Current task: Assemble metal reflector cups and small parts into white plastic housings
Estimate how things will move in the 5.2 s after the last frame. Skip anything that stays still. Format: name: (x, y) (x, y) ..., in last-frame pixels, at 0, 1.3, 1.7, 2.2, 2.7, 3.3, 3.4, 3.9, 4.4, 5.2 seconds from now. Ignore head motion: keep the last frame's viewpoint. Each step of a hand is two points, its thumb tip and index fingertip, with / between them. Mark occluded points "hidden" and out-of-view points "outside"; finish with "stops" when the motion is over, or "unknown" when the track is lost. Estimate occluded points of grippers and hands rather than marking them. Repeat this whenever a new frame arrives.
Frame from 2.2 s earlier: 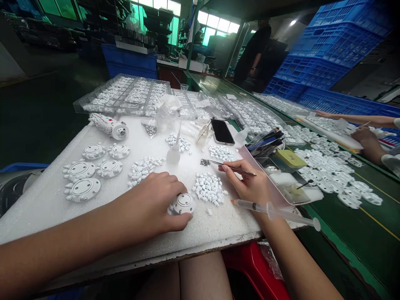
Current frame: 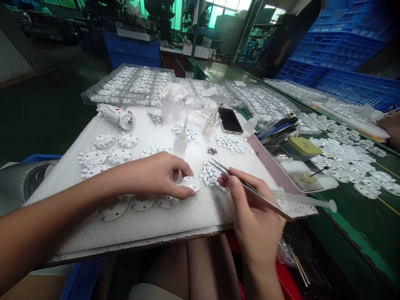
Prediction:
metal tweezers: (249, 188) (227, 167) (227, 167) (227, 168) (237, 171) (231, 175) (228, 176) (229, 176) (231, 177) (226, 181)
round white plastic housing: (189, 183) (189, 185) (189, 184) (189, 185) (185, 167) (186, 163) (187, 163) (187, 162) (188, 163) (184, 162)
left hand: (198, 195)/(192, 182) (198, 195)/(191, 181) (198, 196)/(191, 181) (198, 195)/(192, 180) (194, 175)/(188, 165) (196, 173)/(190, 161) (197, 172)/(190, 161) (197, 172)/(190, 161) (196, 172)/(190, 162) (193, 169)/(184, 160)
right hand: (232, 181)/(231, 170) (216, 162)/(216, 163) (216, 161)/(216, 164) (216, 161)/(216, 164) (228, 163)/(229, 169) (220, 168)/(221, 174) (217, 169)/(219, 174) (216, 169)/(219, 174) (218, 171)/(220, 173) (216, 182)/(220, 174)

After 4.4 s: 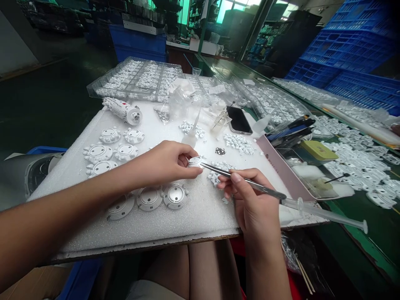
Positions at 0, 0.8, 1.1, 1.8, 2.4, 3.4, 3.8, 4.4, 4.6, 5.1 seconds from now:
metal tweezers: (243, 180) (239, 184) (236, 187) (269, 187) (207, 193) (206, 190) (242, 195) (238, 195) (263, 195) (259, 197)
round white plastic housing: (197, 163) (193, 162) (192, 162) (194, 145) (190, 142) (188, 144) (184, 148) (206, 167) (206, 167) (203, 169)
left hand: (206, 173)/(197, 161) (202, 169)/(191, 159) (202, 170)/(193, 159) (201, 150)/(194, 148) (195, 146)/(191, 145) (195, 150)/(189, 146) (191, 154)/(188, 152) (190, 167)/(193, 166) (197, 169)/(195, 159) (206, 180)/(207, 165)
right hand: (229, 173)/(231, 175) (227, 184)/(232, 177) (223, 186)/(226, 179) (257, 185)/(264, 178) (193, 190)/(190, 187) (192, 187)/(189, 184) (224, 184)/(229, 181) (224, 187)/(229, 183) (254, 182)/(260, 186) (247, 186)/(253, 186)

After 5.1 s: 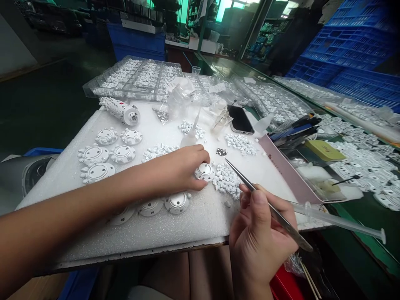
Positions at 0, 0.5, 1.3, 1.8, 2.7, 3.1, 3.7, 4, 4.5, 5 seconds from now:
metal tweezers: (266, 203) (248, 211) (251, 207) (250, 207) (241, 204) (245, 204) (235, 204) (234, 205) stops
round white plastic housing: (204, 172) (191, 170) (187, 167) (184, 171) (186, 171) (186, 169) (181, 163) stops
left hand: (208, 183)/(209, 167) (186, 180)/(200, 167) (185, 180)/(198, 157) (192, 185)/(203, 154) (189, 182)/(199, 159) (187, 181)/(199, 158) (183, 173)/(193, 151) stops
right hand: (252, 191)/(258, 190) (227, 200)/(234, 194) (232, 198)/(239, 193) (231, 199)/(237, 194) (221, 198)/(226, 192) (227, 196)/(232, 191) (214, 195)/(217, 191) stops

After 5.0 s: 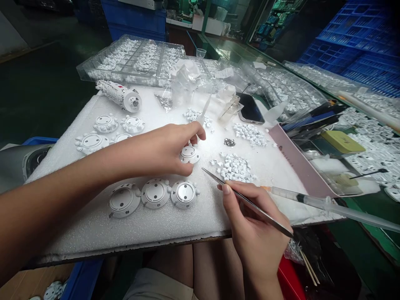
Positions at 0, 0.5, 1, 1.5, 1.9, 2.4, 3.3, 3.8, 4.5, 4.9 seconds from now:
metal tweezers: (246, 201) (245, 201) (257, 204) (254, 204) (254, 205) (256, 204) (254, 205) (255, 205) (256, 205) (271, 205)
round white plastic housing: (189, 154) (189, 154) (194, 157) (196, 161) (196, 161) (196, 161) (196, 161) (196, 161) (196, 162) (190, 154)
left hand: (189, 166)/(201, 142) (189, 166)/(201, 142) (194, 172)/(206, 146) (197, 174)/(211, 149) (198, 174)/(211, 149) (198, 174)/(211, 150) (197, 175)/(210, 149) (197, 175)/(210, 149) (196, 174)/(210, 150) (193, 163)/(200, 143)
right hand: (224, 190)/(227, 186) (224, 190)/(227, 186) (234, 193)/(240, 189) (230, 193)/(236, 189) (231, 192)/(236, 190) (232, 192)/(237, 188) (231, 192)/(238, 189) (232, 192)/(238, 189) (232, 193)/(237, 189) (252, 191)/(259, 189)

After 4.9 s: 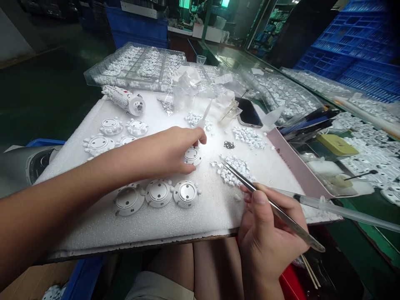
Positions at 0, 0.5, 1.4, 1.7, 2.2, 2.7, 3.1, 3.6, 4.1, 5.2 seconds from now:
metal tweezers: (269, 203) (259, 181) (249, 168) (250, 169) (249, 170) (249, 170) (248, 169) (250, 170) (265, 193) (250, 196)
round white plastic housing: (186, 193) (187, 194) (188, 194) (188, 195) (188, 194) (188, 194) (187, 194) (188, 193) (192, 178) (195, 182)
left hand: (194, 164)/(201, 145) (185, 206)/(203, 191) (182, 204)/(202, 193) (183, 204)/(202, 191) (183, 205)/(202, 191) (182, 204)/(200, 192) (182, 205)/(200, 192) (183, 204)/(202, 191) (189, 189)/(202, 174) (194, 194)/(205, 181)
right hand: (251, 191)/(258, 189) (243, 173)/(251, 165) (237, 161)/(238, 163) (238, 162)/(239, 163) (238, 162)/(237, 163) (238, 162)/(238, 163) (237, 162)/(236, 163) (238, 162)/(237, 164) (254, 182)/(257, 196) (234, 186)/(242, 196)

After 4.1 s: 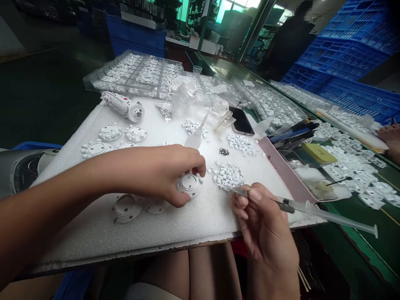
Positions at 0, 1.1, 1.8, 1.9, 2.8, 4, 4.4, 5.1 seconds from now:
metal tweezers: (258, 198) (244, 201) stops
left hand: (187, 195)/(199, 180) (192, 200)/(202, 187) (193, 200)/(201, 186) (192, 200)/(201, 186) (191, 201)/(200, 186) (193, 203)/(201, 184) (192, 201)/(201, 184) (191, 201)/(201, 185)
right hand: (247, 188)/(250, 201) (230, 192)/(237, 202) (229, 193)/(235, 204) (229, 193)/(235, 204) (230, 194)/(238, 204) (228, 193)/(235, 204) (230, 194)/(238, 204) (229, 194)/(239, 206)

